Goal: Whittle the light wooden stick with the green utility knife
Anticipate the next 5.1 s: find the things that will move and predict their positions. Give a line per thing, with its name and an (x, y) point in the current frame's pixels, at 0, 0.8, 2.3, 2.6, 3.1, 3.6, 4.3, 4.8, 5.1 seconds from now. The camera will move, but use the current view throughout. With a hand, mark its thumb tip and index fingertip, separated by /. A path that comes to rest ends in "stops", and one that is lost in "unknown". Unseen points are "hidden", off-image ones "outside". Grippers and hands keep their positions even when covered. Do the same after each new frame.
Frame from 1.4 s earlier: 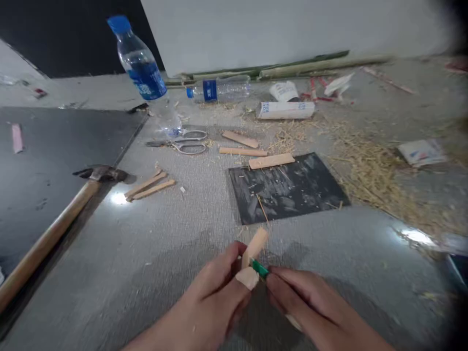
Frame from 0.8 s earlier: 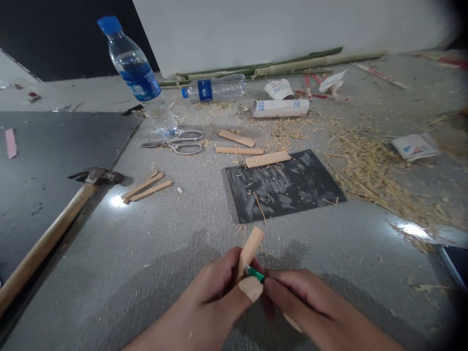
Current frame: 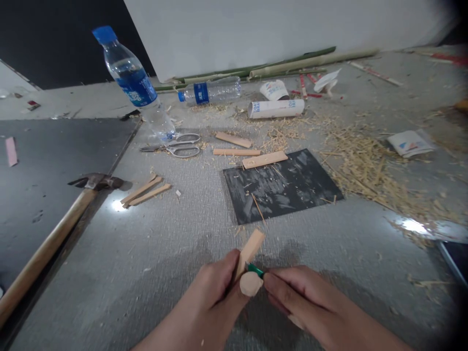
flat light wooden stick: (246, 257) (246, 258) (245, 263) (241, 268) (237, 278) (243, 294) (262, 253) stops
green utility knife: (260, 273) (261, 271) (293, 233) (264, 274) (271, 264) (298, 259) (322, 239) stops
left hand: (265, 279)/(245, 295) (261, 268)/(249, 287) (264, 271)/(257, 289) (239, 251)/(242, 291) (243, 246)/(244, 283) (238, 256)/(266, 301) (258, 268)/(250, 284) (251, 267)/(249, 263) (251, 269)/(249, 261)
right hand: (261, 273)/(280, 312) (262, 271)/(271, 310) (291, 235)/(308, 278) (267, 280)/(268, 301) (274, 271)/(260, 258) (269, 260)/(272, 282) (291, 236)/(289, 244) (292, 238)/(283, 232) (295, 241)/(285, 230)

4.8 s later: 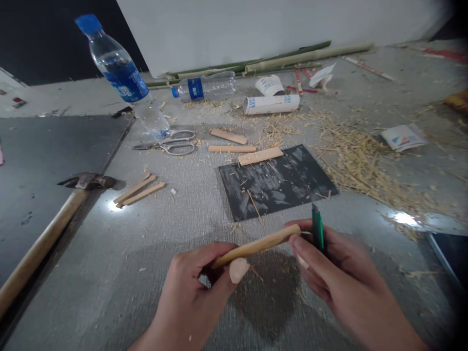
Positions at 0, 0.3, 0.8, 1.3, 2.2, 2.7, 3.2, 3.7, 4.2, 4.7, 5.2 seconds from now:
flat light wooden stick: (256, 247) (256, 247) (257, 247) (255, 246) (257, 249) (242, 234) (251, 250) (246, 238) (240, 235) (233, 229) (248, 247)
green utility knife: (318, 232) (320, 232) (321, 233) (316, 230) (316, 232) (239, 271) (299, 207) (247, 264) (248, 248) (269, 242) (276, 233)
left hand: (247, 264)/(245, 259) (246, 265)/(245, 258) (245, 264)/(245, 259) (245, 258)/(243, 261) (233, 248)/(216, 285) (227, 237)/(218, 274) (229, 242)/(219, 296) (228, 240)/(222, 287) (233, 238)/(223, 274) (220, 234)/(214, 278) (229, 247)/(223, 295)
right hand: (288, 233)/(279, 228) (290, 237)/(281, 226) (291, 237)/(282, 226) (290, 236)/(282, 230) (291, 239)/(279, 216) (261, 290)/(238, 277) (303, 230)/(297, 224) (265, 285)/(248, 271) (264, 262)/(249, 252) (283, 263)/(268, 246) (290, 251)/(276, 246)

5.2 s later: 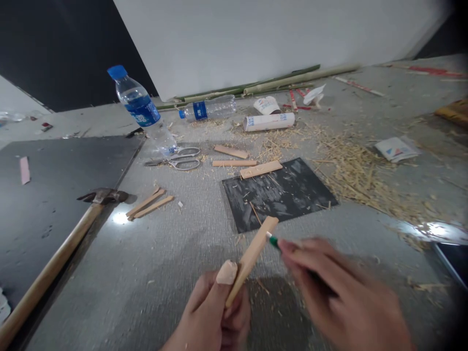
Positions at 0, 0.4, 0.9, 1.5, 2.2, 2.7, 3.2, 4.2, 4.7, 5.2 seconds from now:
flat light wooden stick: (251, 257) (252, 254) (251, 250) (257, 258) (240, 258) (252, 279) (243, 265) (244, 276) (240, 269) (247, 277)
green utility knife: (276, 244) (306, 249) (271, 266) (289, 259) (271, 272) (295, 233) (253, 277) (268, 251) (257, 277) (303, 229)
left hand: (233, 256)/(228, 306) (238, 258)/(227, 305) (242, 264)/(243, 303) (269, 306)/(262, 310) (237, 250)/(234, 292) (236, 269)/(239, 294) (240, 261)/(237, 304) (240, 274)/(240, 303) (234, 251)/(236, 284) (237, 269)/(239, 289)
right hand: (290, 261)/(276, 256) (306, 257)/(297, 253) (281, 273)/(271, 271) (272, 262)/(265, 266) (272, 278)/(256, 255) (299, 247)/(293, 244) (270, 292)/(250, 284) (286, 256)/(272, 255) (270, 286)/(256, 286) (313, 236)/(302, 230)

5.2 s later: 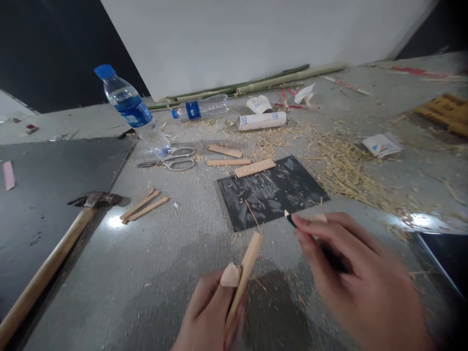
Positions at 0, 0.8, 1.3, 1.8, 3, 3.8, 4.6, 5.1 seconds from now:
flat light wooden stick: (244, 275) (243, 275) (237, 267) hidden (244, 269) hidden (241, 263) (236, 266)
green utility knife: (296, 224) (291, 240) (252, 271) (296, 220) (284, 236) (293, 233) (264, 273) (254, 278)
left hand: (234, 268)/(237, 287) (236, 262)/(238, 285) (229, 254)/(233, 276) unknown
right hand: (306, 231)/(296, 226) (286, 245)/(275, 239) (264, 277)/(251, 281) (303, 228)/(294, 224) (290, 246)/(281, 245) (301, 235)/(290, 229) (263, 277)/(257, 279) (250, 280)/(243, 298)

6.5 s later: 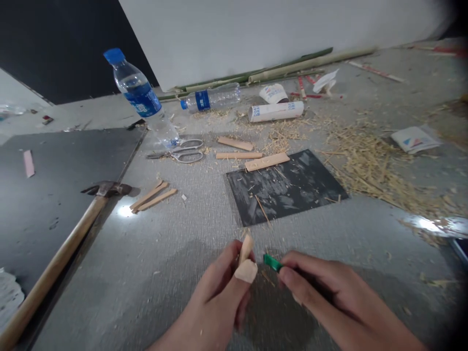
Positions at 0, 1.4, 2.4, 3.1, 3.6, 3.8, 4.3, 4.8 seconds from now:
flat light wooden stick: (244, 256) (248, 264) (252, 269) (248, 265) (241, 265) (242, 265) (248, 265) (255, 276)
green utility knife: (276, 265) (266, 270) (270, 275) (266, 269) (292, 231) (298, 232) (263, 272) (291, 235)
left hand: (256, 257)/(256, 275) (264, 274)/(249, 288) (267, 272)/(267, 285) (264, 273)/(252, 287) (261, 261)/(252, 285) (264, 263)/(259, 280) (268, 273)/(259, 290) (273, 276)/(255, 297)
right hand: (276, 272)/(284, 300) (266, 274)/(275, 306) (267, 284)/(270, 310) (265, 271)/(279, 306) (287, 247)/(300, 278) (297, 240)/(313, 275) (262, 276)/(273, 310) (286, 245)/(305, 281)

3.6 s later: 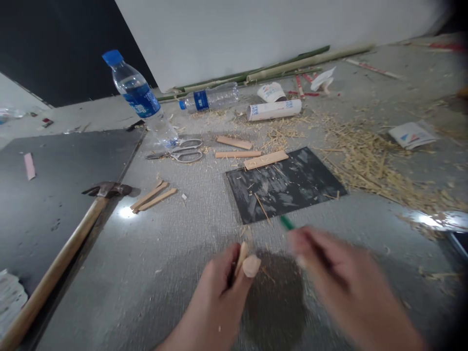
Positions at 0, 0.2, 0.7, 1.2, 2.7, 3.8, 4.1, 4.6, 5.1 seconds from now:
flat light wooden stick: (241, 262) (242, 262) (248, 262) (254, 272) (240, 252) (247, 252) (248, 251) (247, 253) (247, 249)
green utility knife: (290, 227) (296, 228) (263, 268) (290, 231) (278, 256) (260, 268) (264, 266) (287, 235) (265, 265)
left hand: (261, 257)/(252, 281) (263, 259)/(259, 277) (268, 269)/(259, 286) (272, 272)/(255, 293) (238, 243)/(246, 253) (262, 270)/(250, 288) (262, 270)/(246, 286) (261, 261)/(249, 286) (255, 263)/(251, 280)
right hand: (286, 243)/(299, 274) (295, 236)/(312, 271) (262, 272)/(273, 305) (285, 241)/(304, 277) (278, 265)/(268, 251) (268, 275)/(273, 307) (270, 272)/(285, 306) (286, 245)/(309, 281) (267, 270)/(265, 293)

